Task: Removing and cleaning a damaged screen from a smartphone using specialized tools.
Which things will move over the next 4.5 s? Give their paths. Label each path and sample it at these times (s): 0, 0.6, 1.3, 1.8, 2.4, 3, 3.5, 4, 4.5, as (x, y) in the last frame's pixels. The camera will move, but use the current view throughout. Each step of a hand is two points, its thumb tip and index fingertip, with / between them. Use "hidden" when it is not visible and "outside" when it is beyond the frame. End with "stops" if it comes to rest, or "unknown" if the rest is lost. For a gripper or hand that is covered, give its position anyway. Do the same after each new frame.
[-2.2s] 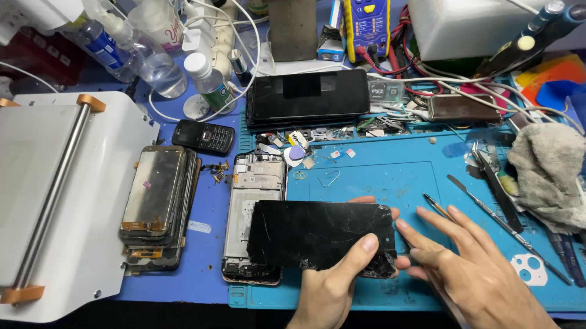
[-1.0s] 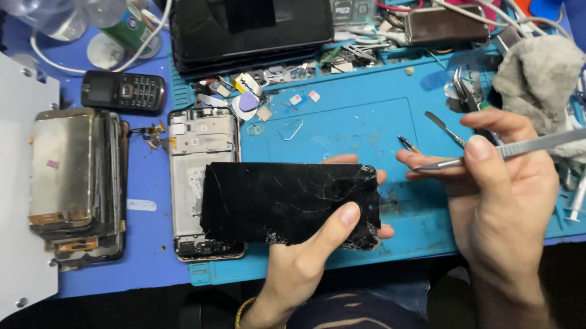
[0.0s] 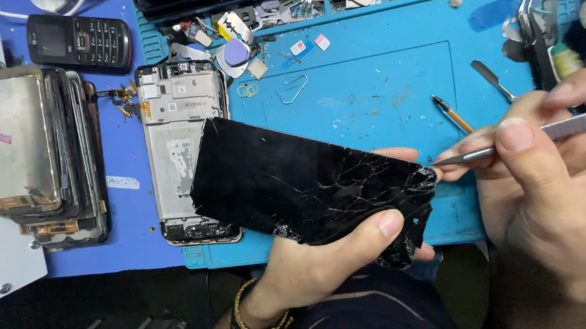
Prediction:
cracked black phone screen: (311, 188) (312, 189) (318, 189) (304, 187) (273, 181) (279, 185) (274, 187) (276, 185) (279, 181)
steel scalpel: (548, 132) (518, 122) (506, 92) (540, 132) (448, 210) (449, 220) (428, 229) (506, 190) (496, 203)
left hand: (395, 214)/(412, 161) (391, 225)/(407, 170) (396, 226)/(410, 172) (375, 206)/(388, 152) (328, 178)/(330, 122) (346, 191)/(352, 123) (348, 191)/(350, 118) (347, 187)/(350, 117) (351, 184)/(356, 111)
right hand: (515, 127)/(546, 101) (494, 126)/(509, 68) (472, 121)/(465, 60) (570, 120)/(525, 127) (426, 204)/(425, 181) (421, 188)/(402, 149) (395, 193)/(387, 147) (434, 171)/(408, 110) (428, 175)/(424, 109)

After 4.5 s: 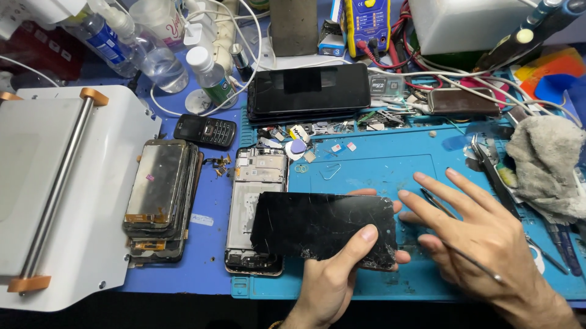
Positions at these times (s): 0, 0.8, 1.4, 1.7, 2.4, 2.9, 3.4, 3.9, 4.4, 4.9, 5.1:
cracked black phone screen: (323, 228) (319, 226) (319, 227) (319, 228) (320, 231) (321, 232) (321, 233) (332, 230) (342, 237) stops
steel scalpel: (458, 251) (437, 247) (430, 241) (514, 222) (437, 215) (434, 224) (444, 230) (519, 215) (479, 208) (473, 208) (468, 207)
left hand: (368, 230)/(371, 194) (359, 223)/(360, 190) (359, 224)/(361, 190) (361, 225)/(361, 190) (362, 229)/(364, 193) (362, 229)/(363, 194) (362, 230)/(363, 196) (384, 243)/(388, 207) (395, 251)/(398, 223) stops
right hand: (416, 235)/(407, 193) (414, 224)/(401, 194) (414, 225)/(403, 190) (471, 212)/(457, 202) (423, 233)/(417, 209) (427, 235)/(421, 213) (436, 236)/(431, 214) (545, 200)/(516, 208) (464, 210)/(468, 195) (462, 207)/(466, 194) (457, 206)/(460, 194)

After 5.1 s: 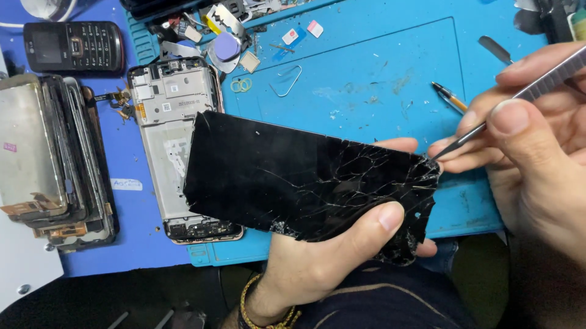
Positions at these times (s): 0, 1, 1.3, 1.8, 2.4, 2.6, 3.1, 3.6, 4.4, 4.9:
cracked black phone screen: (309, 184) (323, 180) (314, 180) (317, 181) (316, 181) (310, 182) (297, 191) (290, 197) stops
steel scalpel: (528, 94) (446, 87) (491, 69) (475, 77) (487, 53) (552, 55) (469, 201) (491, 220) (548, 198) (516, 180)
left hand: (395, 209)/(403, 149) (403, 221)/(416, 163) (388, 207)/(406, 151) (397, 219)/(411, 160) (391, 215)/(412, 160) (382, 210)/(403, 157) (376, 221)/(395, 153) (369, 229)/(395, 162) (374, 230)/(403, 158) (375, 226)/(401, 157)
right hand: (509, 98)/(515, 66) (439, 125)/(412, 80) (475, 91)/(464, 67) (459, 111)/(447, 88) (486, 82)/(462, 64) (539, 66)/(528, 40) (446, 172)/(441, 158) (435, 188)/(440, 162) (496, 169)/(512, 130) (465, 151)/(481, 100)

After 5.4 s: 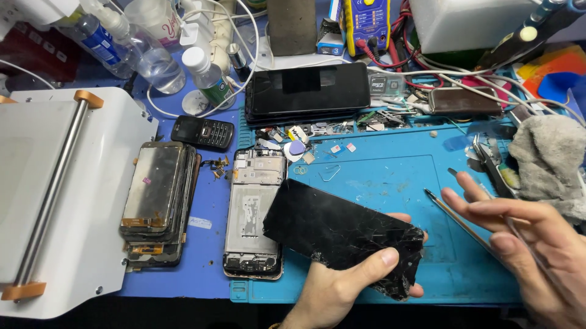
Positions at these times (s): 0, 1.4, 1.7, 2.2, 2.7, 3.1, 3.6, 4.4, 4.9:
cracked black phone screen: (342, 235) (350, 229) (350, 230) (352, 228) (348, 229) (346, 231) (345, 228) (338, 248) (336, 253)
steel scalpel: (531, 250) (487, 212) (486, 216) (488, 221) (497, 222) (499, 226) (498, 225) (486, 222) (483, 219)
left hand: (391, 251)/(405, 221) (402, 249)/(411, 228) (403, 248)/(413, 229) (403, 245)/(411, 221) (399, 242)/(405, 216) (400, 246)/(405, 218) (398, 242)/(401, 214) (406, 258)/(414, 256) (407, 260)/(413, 255)
right hand: (494, 235)/(487, 202) (464, 210)/(473, 202) (460, 216)/(469, 207) (462, 219)/(472, 210) (492, 232)/(505, 234) (492, 221)/(493, 215) (481, 219)/(487, 216) (465, 214)/(477, 210) (459, 211)/(473, 211)

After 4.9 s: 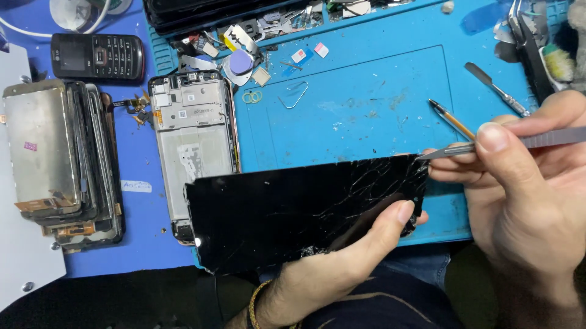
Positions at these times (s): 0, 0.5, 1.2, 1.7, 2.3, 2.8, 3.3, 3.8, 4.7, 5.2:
cracked black phone screen: (307, 211) (318, 186) stops
steel scalpel: (529, 142) (528, 134) (537, 139) (531, 143) (529, 153) (536, 145) (534, 159) (541, 152) (538, 164) (547, 169)
left hand: (405, 214)/(413, 202) (397, 212)/(415, 180) (402, 217)/(417, 187) (395, 205)/(410, 178) (401, 215)/(414, 200) (401, 210)/(418, 187) (399, 210)/(418, 183) (398, 211)/(413, 189) (395, 210)/(412, 176) (398, 211)/(412, 188)
right hand: (492, 131)/(514, 127) (498, 131)/(513, 112) (513, 147)/(475, 152) (545, 135)/(532, 129) (501, 150)/(503, 140) (496, 141)/(484, 136) (503, 153)/(481, 150) (527, 142)/(510, 137) (508, 157)/(501, 160) (509, 163)/(512, 166)

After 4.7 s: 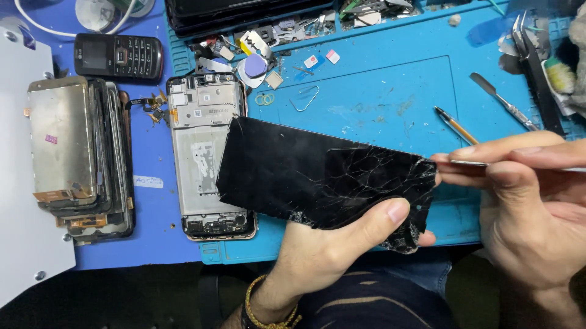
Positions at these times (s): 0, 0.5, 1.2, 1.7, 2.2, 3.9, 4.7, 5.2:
steel scalpel: (533, 167) (542, 173) (537, 183) (543, 176) (526, 210) (504, 206) (485, 213) (453, 220)
left hand: (399, 208)/(414, 177) (401, 209)/(415, 189) (403, 212)/(415, 192) (398, 205)/(414, 177) (402, 206)/(412, 187) (391, 198)/(405, 181) (392, 205)/(404, 188) (392, 206)/(407, 183)
right hand: (505, 160)/(498, 164) (506, 166)/(509, 170) (503, 170)/(521, 164) (523, 173)/(529, 173) (488, 179)/(513, 187) (535, 203)/(521, 184) (502, 227)/(483, 206) (474, 237)/(459, 209)

